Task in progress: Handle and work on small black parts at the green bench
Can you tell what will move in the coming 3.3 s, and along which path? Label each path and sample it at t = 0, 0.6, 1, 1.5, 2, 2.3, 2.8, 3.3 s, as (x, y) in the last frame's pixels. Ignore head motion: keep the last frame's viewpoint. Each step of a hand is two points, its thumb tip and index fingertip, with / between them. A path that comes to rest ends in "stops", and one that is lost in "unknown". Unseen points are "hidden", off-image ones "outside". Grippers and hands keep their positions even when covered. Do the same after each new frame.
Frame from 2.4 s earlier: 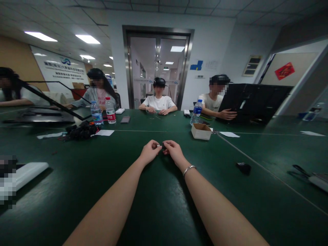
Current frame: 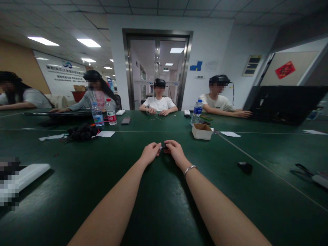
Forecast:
small black part with metal tip: (163, 146) (164, 147) (164, 145) (163, 146) (164, 146) (162, 146) (163, 146) (146, 142)
left hand: (161, 144)/(160, 149) (162, 146)/(160, 146) (161, 143)/(160, 147) (161, 144)/(160, 148) (161, 144)/(159, 148) (160, 143)/(159, 151) (161, 146)/(160, 147) (142, 136)/(146, 135)
right hand: (166, 145)/(164, 143) (166, 145)/(165, 143) (166, 145)/(165, 143) (166, 145)/(165, 143) (166, 145)/(165, 143) (166, 145)/(164, 143) (166, 145)/(165, 143) (155, 148)/(159, 138)

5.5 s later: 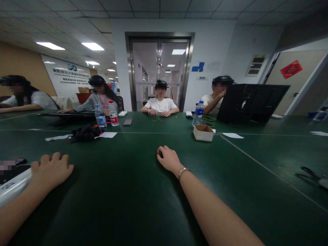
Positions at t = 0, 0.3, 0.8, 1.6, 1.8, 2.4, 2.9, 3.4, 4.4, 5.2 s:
small black part with metal tip: (160, 153) (160, 153) (161, 149) (167, 149) (168, 149) (167, 147) (164, 146) stops
right hand: (158, 155)/(158, 154) (159, 155)/(158, 154) (162, 155)/(160, 149) (165, 152)/(162, 148) (166, 153)/(164, 148) (165, 151)/(163, 145) (164, 147)/(164, 145) stops

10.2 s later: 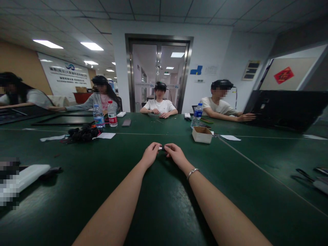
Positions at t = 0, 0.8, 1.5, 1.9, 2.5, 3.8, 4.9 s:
left hand: (159, 145)/(161, 147) (159, 146)/(161, 147) (161, 146)/(160, 153) stops

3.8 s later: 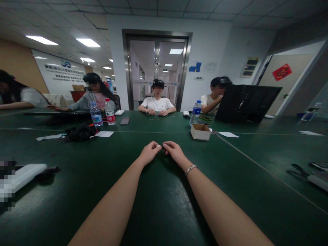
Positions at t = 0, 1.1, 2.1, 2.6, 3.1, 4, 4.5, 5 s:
small black part with metal tip: (52, 169) (52, 169) (52, 169) (52, 169) (52, 169) (58, 170) (61, 170) (90, 160)
small black part with metal tip: (162, 146) (162, 146) (161, 145) (164, 147) (161, 147) (245, 164) (242, 160) (253, 166)
left hand: (161, 146)/(159, 149) (160, 146)/(159, 150) (159, 143)/(159, 152) (163, 146)/(162, 155) (160, 152)/(158, 157) (63, 170)/(65, 162) (61, 170)/(66, 170) (92, 161)/(94, 159)
right hand: (163, 145)/(162, 145) (163, 145)/(163, 144) (163, 145)/(162, 144) (163, 144)/(164, 141) (161, 149)/(157, 146) (238, 162)/(235, 161) (239, 159)/(238, 162) (247, 163)/(248, 166)

